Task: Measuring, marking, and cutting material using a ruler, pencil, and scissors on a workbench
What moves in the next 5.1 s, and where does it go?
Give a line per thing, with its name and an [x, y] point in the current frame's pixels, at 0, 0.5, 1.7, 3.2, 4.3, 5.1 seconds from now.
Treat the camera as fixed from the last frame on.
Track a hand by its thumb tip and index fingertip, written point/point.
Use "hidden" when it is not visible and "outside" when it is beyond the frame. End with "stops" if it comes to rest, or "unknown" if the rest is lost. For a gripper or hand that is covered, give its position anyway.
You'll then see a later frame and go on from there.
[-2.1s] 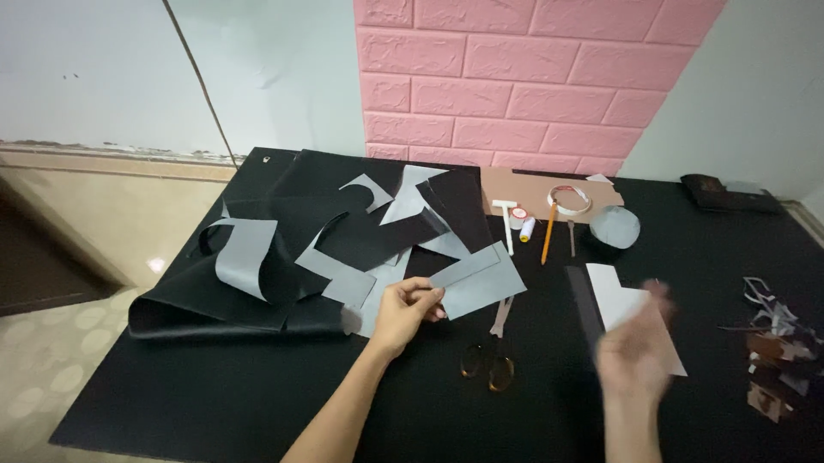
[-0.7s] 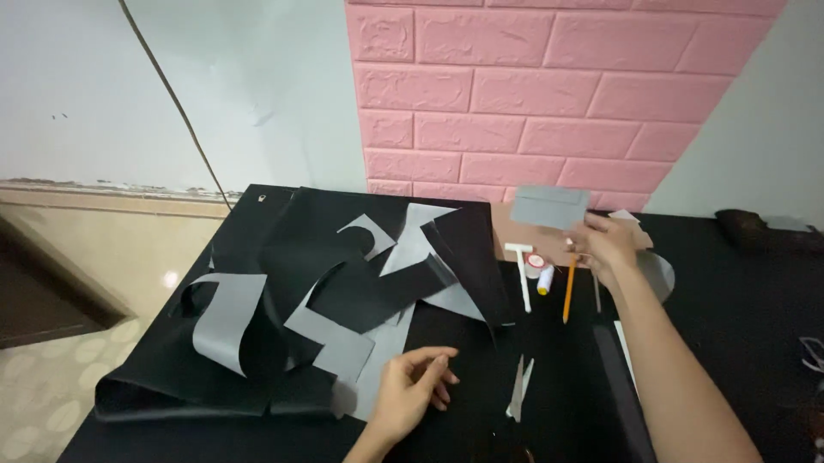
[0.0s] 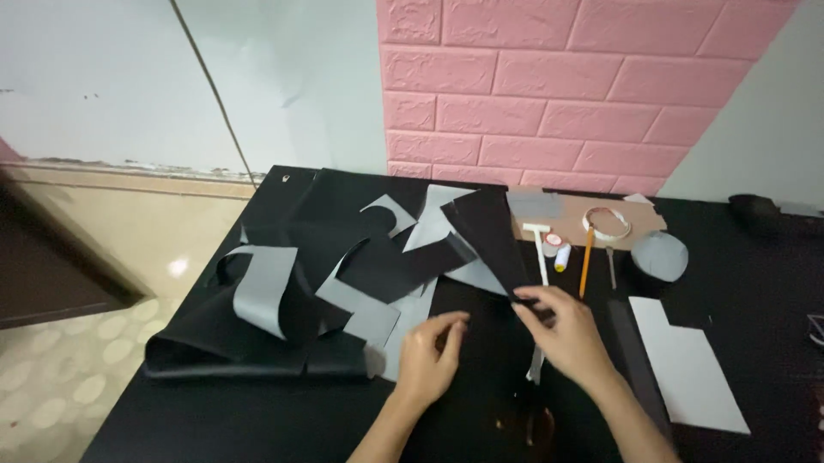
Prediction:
orange-handled scissors: [530, 392] [528, 374] [551, 379] [615, 367] stops
large notched gray and black leather sheet: [303, 283] [283, 288] [348, 328] [420, 401] [475, 416] [547, 457]
stepped gray leather scrap: [362, 311] [362, 311] [362, 311] [362, 311] [449, 296] [534, 356]
left hand: [459, 323]/[468, 318] [266, 346]/[298, 316] [250, 266]/[252, 263] [342, 305]/[348, 279] [392, 296]/[394, 263] [507, 353]/[505, 345]
right hand: [517, 308]/[513, 296] [488, 401]/[494, 401] [558, 419]/[566, 379] [550, 425]/[502, 415] [504, 432]/[493, 384] [554, 366]/[545, 330]

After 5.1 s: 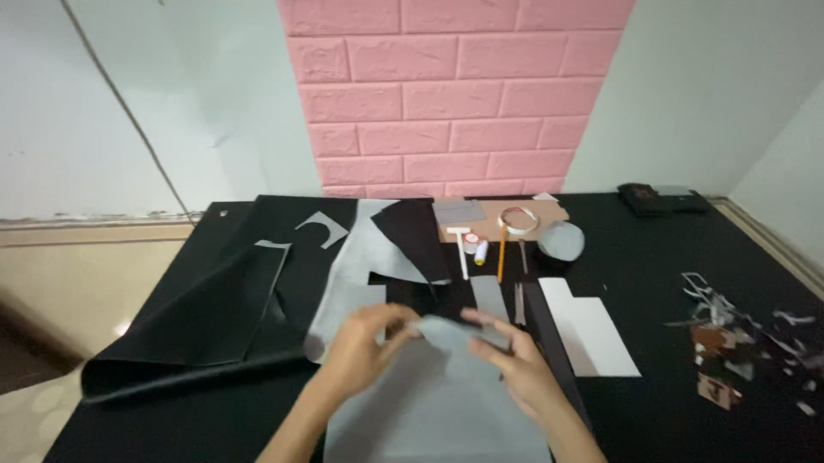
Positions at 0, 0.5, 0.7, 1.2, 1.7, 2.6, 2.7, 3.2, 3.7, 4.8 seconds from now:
orange-handled scissors: [520, 315] [520, 315] [520, 315] [520, 325] [527, 332] stops
stepped gray leather scrap: [448, 334] [686, 342] [703, 348] stops
translucent purple ruler: [556, 354] [556, 354] [556, 354] [556, 354] [574, 378] [580, 375] [582, 376] [590, 380] [598, 396] [464, 418]
left hand: [420, 333]/[419, 326] [361, 360]/[364, 338] [361, 398]/[354, 363] [428, 440]/[413, 385] [386, 403]/[389, 375] [384, 403]/[386, 376] [384, 400]/[386, 374] [387, 401]/[387, 375] [388, 398]/[389, 373] [379, 386]/[388, 369]
right hand: [467, 341]/[463, 314] [691, 338]/[703, 334] [610, 344]/[612, 333] [511, 359]/[517, 343] [579, 411]/[583, 384] [588, 411]/[590, 380] [592, 411]/[589, 379] [601, 413]/[600, 391] outside/[622, 454] [499, 416]/[487, 388]

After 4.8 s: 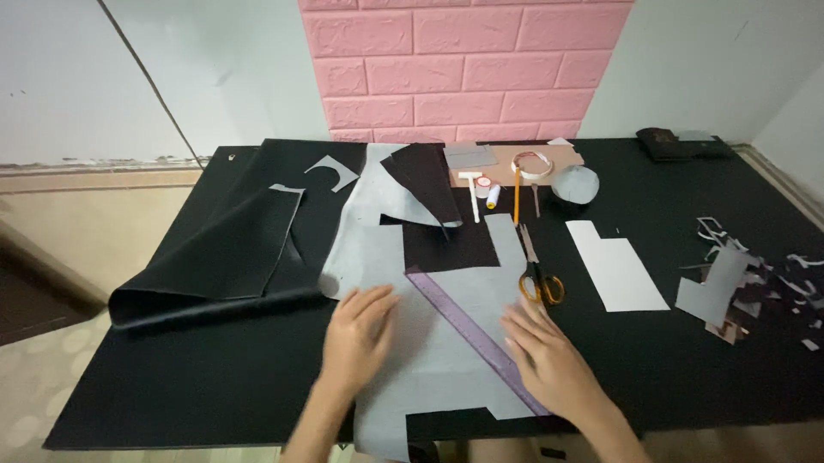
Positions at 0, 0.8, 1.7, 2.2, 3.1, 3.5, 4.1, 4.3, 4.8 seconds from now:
orange pencil: [518, 198] [518, 198] [518, 198] [518, 198] [515, 186] [522, 189] [540, 270] stops
left hand: [393, 315]/[401, 300] [457, 336]/[433, 310] [487, 337]/[446, 290] [493, 349]/[456, 283] [493, 337]/[457, 281] [492, 339]/[457, 282] [504, 342]/[467, 289] [508, 349]/[468, 290] [499, 349]/[464, 302]
right hand: [508, 344]/[497, 320] [475, 332]/[486, 293] [495, 321]/[487, 295] [501, 319]/[493, 302] [512, 207]/[520, 226] [523, 212]/[531, 230] [501, 251]/[497, 278] [495, 253]/[495, 270] [497, 249]/[503, 263]

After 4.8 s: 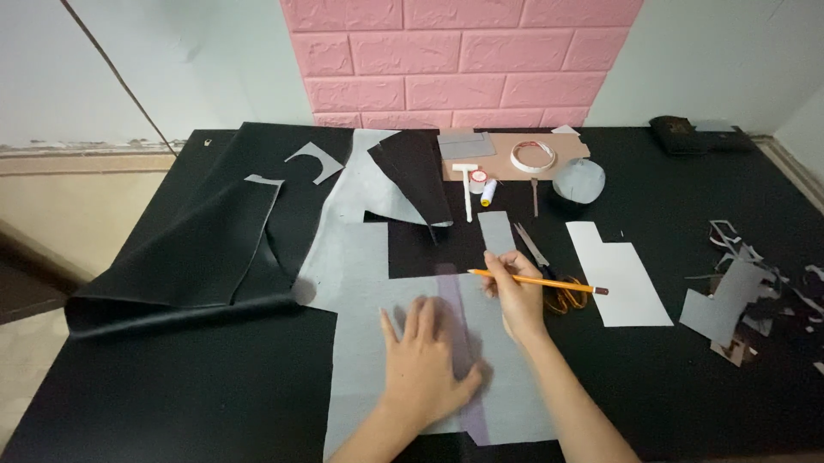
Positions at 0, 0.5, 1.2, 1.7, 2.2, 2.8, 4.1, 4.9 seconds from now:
translucent purple ruler: [461, 354] [433, 375] [480, 362] [478, 362] [478, 359] [429, 363] [403, 366] [399, 362]
orange pencil: [537, 282] [549, 271] [555, 268] [549, 263] [544, 269] [507, 301] [526, 284] [464, 289]
left hand: [485, 370]/[449, 315] [463, 409]/[482, 407] [501, 371]/[483, 320] [488, 362]/[444, 300] [485, 362]/[444, 302] [427, 354]/[430, 298] [410, 374]/[397, 289] [407, 384]/[395, 297]
right hand: [488, 255]/[495, 270] [504, 250]/[507, 257] [513, 246]/[509, 269] [502, 252]/[509, 271] [496, 254]/[504, 271] [461, 279]/[460, 269] [501, 247]/[481, 254] [431, 271]/[443, 288]

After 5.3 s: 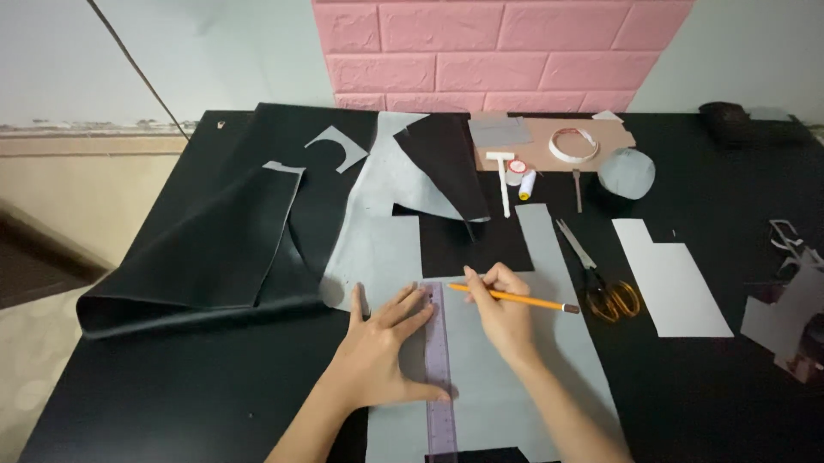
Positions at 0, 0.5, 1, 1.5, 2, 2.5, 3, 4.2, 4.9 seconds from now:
orange pencil: [512, 297] [512, 303] [521, 326] [528, 323] [533, 321] [509, 320] [510, 321] [497, 328] [497, 327]
left hand: [446, 401]/[430, 304] [447, 409]/[431, 303] [444, 410]/[435, 308] [443, 410]/[434, 310] [446, 421]/[436, 312] stops
right hand: [469, 271]/[486, 296] [470, 271]/[466, 279] [484, 287]/[477, 298] [487, 287]/[482, 294] [491, 286]/[506, 311] [464, 298]/[468, 315] stops

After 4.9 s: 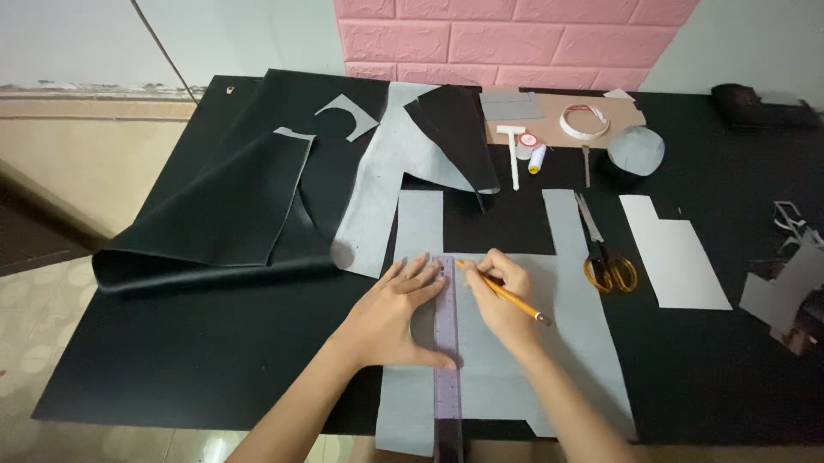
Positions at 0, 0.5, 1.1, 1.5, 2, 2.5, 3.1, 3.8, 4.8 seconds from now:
orange pencil: [503, 292] [504, 292] [503, 294] [510, 322] [535, 355] [536, 354] [528, 361] [515, 306] [508, 282]
right hand: [466, 267]/[474, 280] [467, 267]/[473, 280] [465, 266]/[472, 279] [469, 296]/[475, 310] [488, 340]/[499, 360] [488, 337]/[495, 356] [481, 333]/[491, 358] [476, 282]/[480, 301] [469, 254]/[471, 274]

